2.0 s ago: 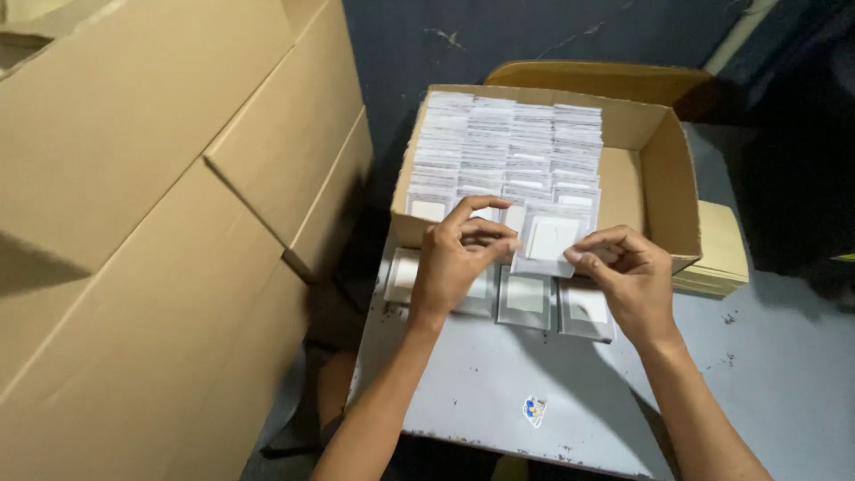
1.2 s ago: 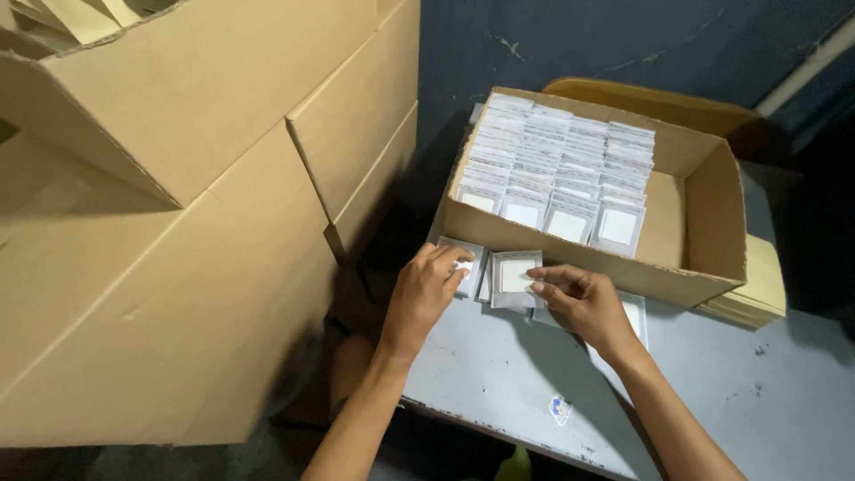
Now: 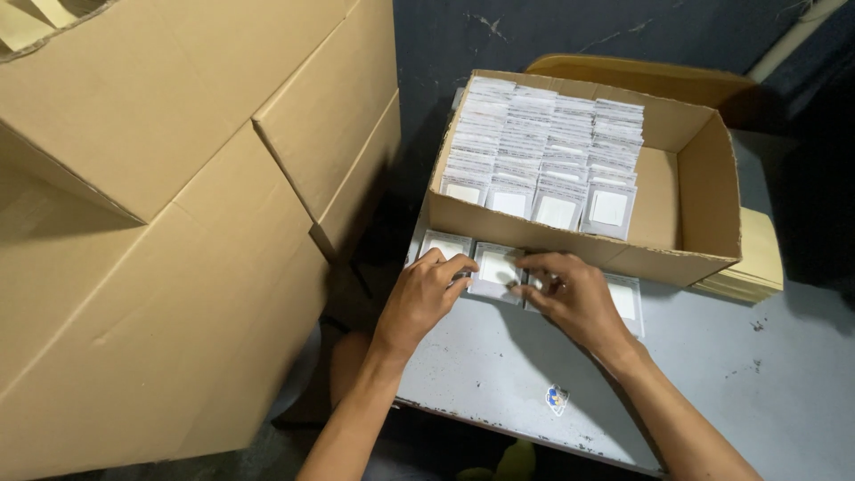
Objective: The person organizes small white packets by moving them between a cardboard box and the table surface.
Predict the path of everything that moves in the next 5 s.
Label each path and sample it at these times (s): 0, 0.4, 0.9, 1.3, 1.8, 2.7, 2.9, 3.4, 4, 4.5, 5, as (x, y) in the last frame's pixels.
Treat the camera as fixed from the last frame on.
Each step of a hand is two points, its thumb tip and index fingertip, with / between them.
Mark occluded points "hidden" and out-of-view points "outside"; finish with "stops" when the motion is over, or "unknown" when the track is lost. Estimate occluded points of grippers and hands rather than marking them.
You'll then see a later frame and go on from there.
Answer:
small white square packet: (462, 192) (462, 192) (462, 192) (471, 196) (474, 196) (483, 179) (553, 170) (625, 212) (616, 222) (609, 252) (616, 230)
left hand: (466, 289)/(470, 277) (478, 299)/(482, 278) (496, 190)/(502, 170) (454, 190)/(474, 176) (453, 179)/(471, 179) (493, 162)/(500, 153) (563, 159)/(572, 144) (651, 219)/(624, 167) (610, 217)/(601, 214) (604, 222)/(595, 235) (615, 249)/(597, 220)
right hand: (516, 290)/(514, 262) (509, 295)/(505, 278) (552, 275)/(553, 262) (565, 272)/(566, 258) (570, 273)/(567, 264) (574, 275)/(569, 267) (581, 266)/(582, 241) (618, 243)/(616, 242) (634, 231)/(640, 209) (634, 229)/(627, 236) (620, 235)/(618, 239)

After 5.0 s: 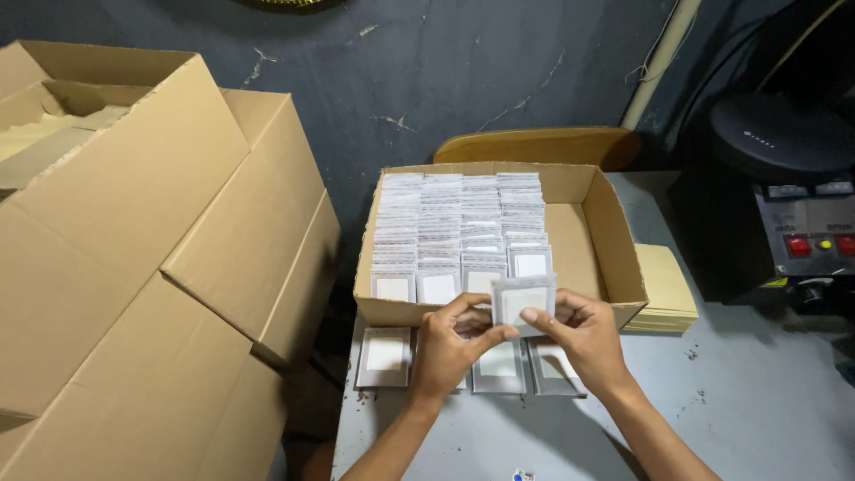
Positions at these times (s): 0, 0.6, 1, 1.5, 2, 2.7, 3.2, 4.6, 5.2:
small white square packet: (524, 306) (514, 297) (512, 296) (515, 299) (517, 303) (508, 375) (496, 359) (491, 366) (489, 362)
left hand: (517, 334)/(498, 305) (498, 307)/(493, 323) (505, 315)/(494, 311) (495, 307)/(491, 311) (496, 314)/(490, 321) (451, 349)/(456, 354) (461, 370)/(472, 360) (471, 337)/(479, 323) (446, 355)/(452, 349)
right hand: (526, 312)/(528, 314) (519, 310)/(518, 296) (531, 305)/(531, 287) (527, 309)/(536, 278) (529, 315)/(546, 269) (515, 384)/(513, 374) (513, 364)/(510, 350) (491, 407)/(484, 370) (491, 402)/(484, 369)

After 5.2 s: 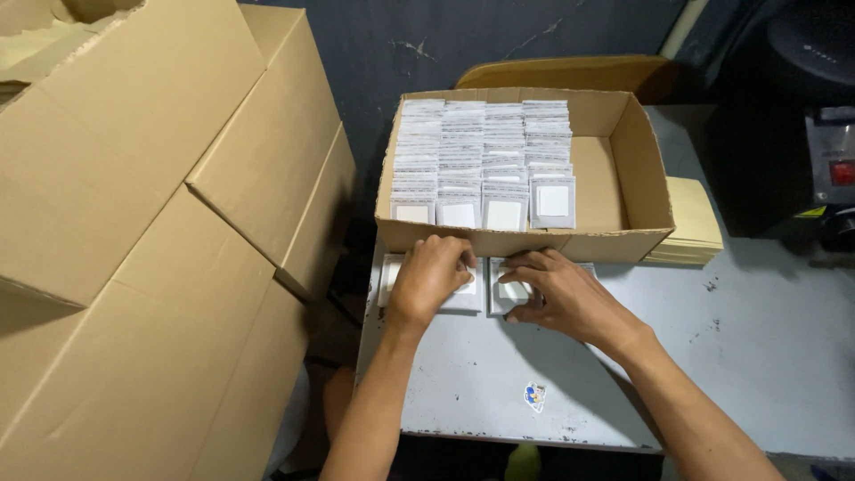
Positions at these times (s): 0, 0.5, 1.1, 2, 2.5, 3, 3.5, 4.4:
left hand: (467, 276)/(473, 271) (447, 269)/(456, 270) (448, 271)/(457, 268) (452, 269)/(457, 263) (474, 221)/(449, 248) (418, 195)/(426, 184) (403, 196)/(415, 176) (382, 209)/(389, 178)
right hand: (512, 317)/(506, 287) (470, 320)/(465, 291) (475, 315)/(467, 292) (470, 307)/(466, 285) (562, 241)/(564, 264) (578, 226)/(577, 203) (566, 215)/(563, 210) (514, 211)/(515, 192)

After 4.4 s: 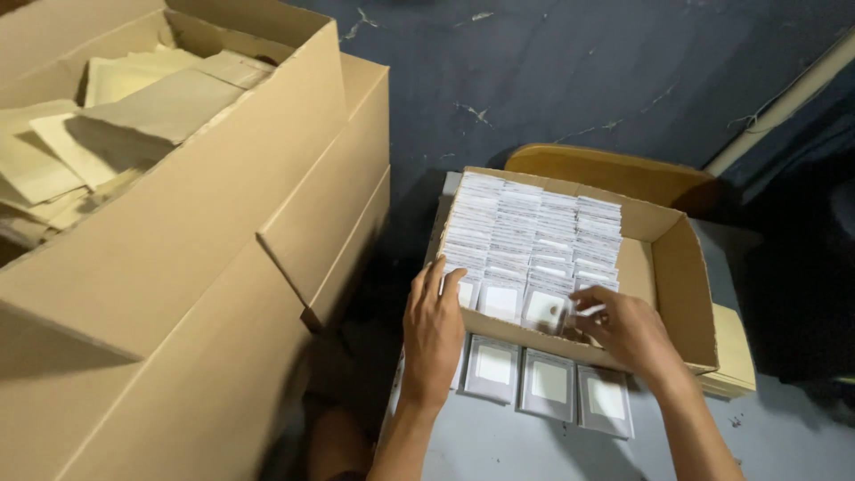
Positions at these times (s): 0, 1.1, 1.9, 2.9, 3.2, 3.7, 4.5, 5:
small white square packet: (544, 311) (567, 308) (563, 406) (534, 444) (536, 449) (545, 456) (543, 474) (535, 449)
left hand: (445, 296)/(459, 268) (522, 318)/(505, 292) (576, 413)/(563, 415) outside/(520, 457) outside/(526, 465) outside/(522, 451) outside outside/(519, 463)
right hand: (571, 322)/(572, 299) (605, 306)/(601, 296) (591, 414)/(590, 399) outside/(560, 449) outside/(561, 448) outside/(572, 462) outside/(569, 473) outside/(572, 461)

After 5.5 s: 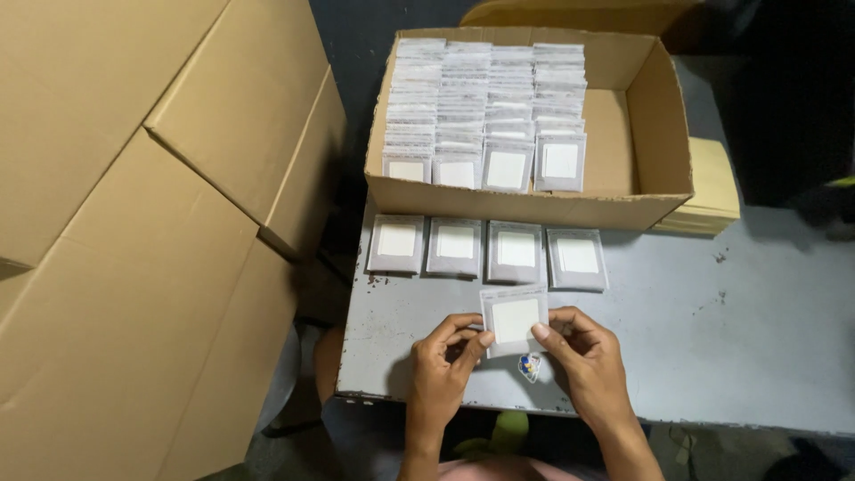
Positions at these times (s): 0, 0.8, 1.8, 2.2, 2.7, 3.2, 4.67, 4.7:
small white square packet: (514, 321) (513, 354) (514, 326) (514, 320) (516, 318) (522, 321) (590, 254) (590, 252)
left hand: (490, 336)/(487, 323) (492, 337)/(496, 337) (505, 350)/(492, 331) (503, 350)/(489, 324) (498, 348)/(484, 319) (504, 353)/(489, 322) (561, 253)/(571, 236) (561, 252)/(570, 236)
right hand: (539, 329)/(533, 325) (533, 335)/(528, 337) (519, 346)/(520, 328) (522, 346)/(530, 307) (535, 340)/(543, 297) (547, 335)/(557, 314) (613, 265)/(617, 243) (613, 265)/(616, 243)

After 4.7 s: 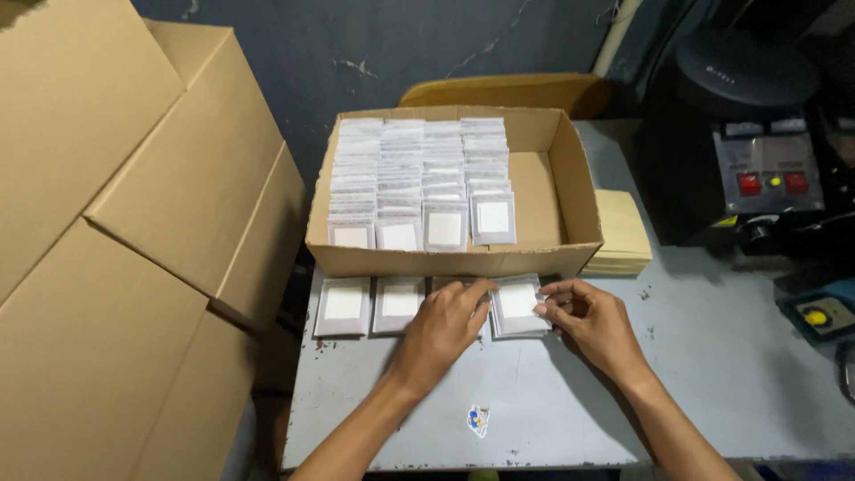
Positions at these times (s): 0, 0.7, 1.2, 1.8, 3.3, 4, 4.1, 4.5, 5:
left hand: (486, 308)/(494, 292) (490, 313)/(497, 298) (494, 313)/(498, 297) (475, 302)/(482, 286) (452, 279)/(443, 267) (357, 231)/(362, 209) (362, 227)/(372, 208) (353, 216)/(367, 205) (349, 209)/(364, 203)
right hand: (541, 315)/(543, 293) (539, 316)/(543, 296) (532, 309)/(539, 293) (501, 339)/(497, 315) (498, 338)/(502, 307) (501, 238)/(504, 215) (476, 230)/(468, 208) (399, 247)/(401, 214) (402, 239)/(401, 221)

